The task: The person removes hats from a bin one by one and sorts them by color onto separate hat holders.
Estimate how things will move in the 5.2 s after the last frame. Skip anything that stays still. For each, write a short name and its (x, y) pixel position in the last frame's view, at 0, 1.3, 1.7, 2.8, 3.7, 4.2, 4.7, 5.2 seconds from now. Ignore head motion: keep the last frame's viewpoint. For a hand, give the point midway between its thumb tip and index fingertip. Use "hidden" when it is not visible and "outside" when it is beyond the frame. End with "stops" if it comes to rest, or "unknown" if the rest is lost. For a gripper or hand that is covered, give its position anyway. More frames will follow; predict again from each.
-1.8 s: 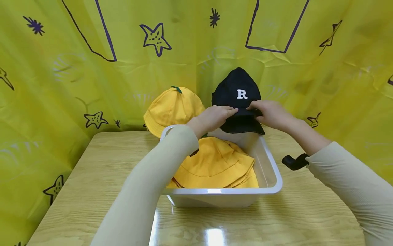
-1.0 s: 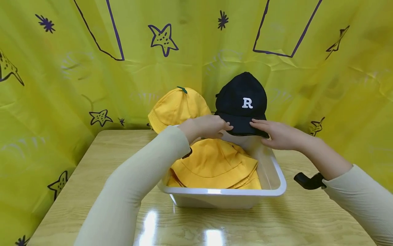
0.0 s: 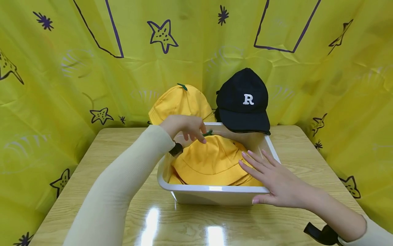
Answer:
yellow bucket hat with green sprout: (211, 160) (211, 159) (209, 150) (203, 120) (192, 105) (197, 102) (190, 93) (181, 80)
left hand: (209, 139) (211, 144) (211, 133) (193, 92) (182, 79) (197, 119) (164, 106) (143, 81)
right hand: (248, 180) (247, 182) (247, 181) (237, 160) (192, 122) (209, 102) (216, 97) (228, 100)

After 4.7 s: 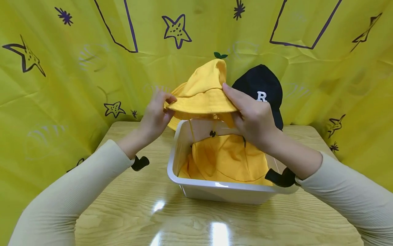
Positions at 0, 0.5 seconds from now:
yellow bucket hat with green sprout: (204, 90) (195, 76)
left hand: (177, 102) (158, 77)
right hand: (230, 94) (241, 97)

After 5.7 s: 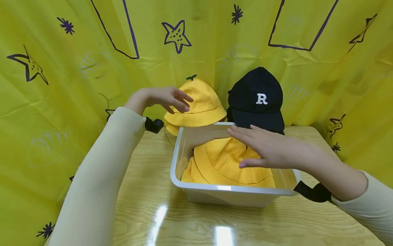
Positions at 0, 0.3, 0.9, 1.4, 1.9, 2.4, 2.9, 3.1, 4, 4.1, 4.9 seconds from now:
yellow bucket hat with green sprout: (228, 163) (228, 163) (228, 163) (228, 163) (229, 164) (229, 164) (221, 156) (216, 151) (230, 131) (230, 128) (220, 123)
left hand: (193, 106) (212, 108) (230, 128) (229, 145) (226, 154) (228, 150) (223, 136) (223, 128) (215, 106) (213, 104) (206, 105)
right hand: (236, 147) (256, 161) (263, 172) (261, 173) (262, 173) (262, 173) (262, 173) (262, 174) (263, 170) (260, 170) (239, 144)

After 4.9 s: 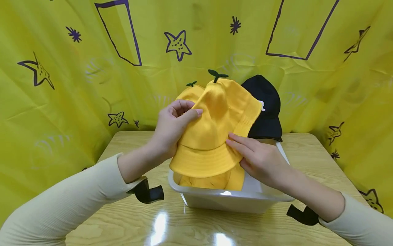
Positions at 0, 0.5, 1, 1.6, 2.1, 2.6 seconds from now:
yellow bucket hat with green sprout: (216, 126) (216, 130) (222, 111) (230, 93) (222, 82) (207, 58)
left hand: (203, 109) (213, 102) (218, 133) (200, 119) (168, 95) (150, 71)
right hand: (235, 148) (250, 141) (259, 123) (277, 100) (289, 83) (272, 55)

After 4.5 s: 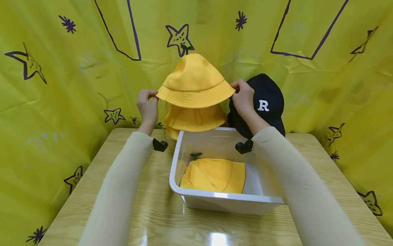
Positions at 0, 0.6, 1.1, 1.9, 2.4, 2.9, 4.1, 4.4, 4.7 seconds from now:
yellow bucket hat with green sprout: (195, 82) (195, 108) (197, 108) (202, 109) stops
left hand: (161, 93) (167, 122) (167, 122) (174, 110) (185, 112) (209, 128) (217, 157) (203, 161) (205, 163)
right hand: (235, 88) (229, 114) (229, 117) (226, 114) (217, 122) (224, 148) (262, 174) stops

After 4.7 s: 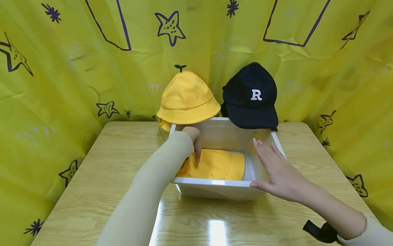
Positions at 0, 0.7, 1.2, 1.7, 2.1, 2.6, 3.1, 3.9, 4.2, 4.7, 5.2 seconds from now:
yellow bucket hat with green sprout: (213, 165) (217, 164) (216, 156) (214, 151) (214, 144) (222, 124) (220, 125) (221, 116) (233, 108) (219, 98) (219, 95)
left hand: (199, 154) (218, 153) (227, 139) (226, 130) (223, 120) (223, 94) (225, 89) (201, 78) (211, 105) (222, 120) (217, 119)
right hand: (255, 162) (254, 163) (253, 162) (253, 163) (254, 162) (250, 156) (237, 151) (249, 133) (268, 109) (252, 97) (252, 98)

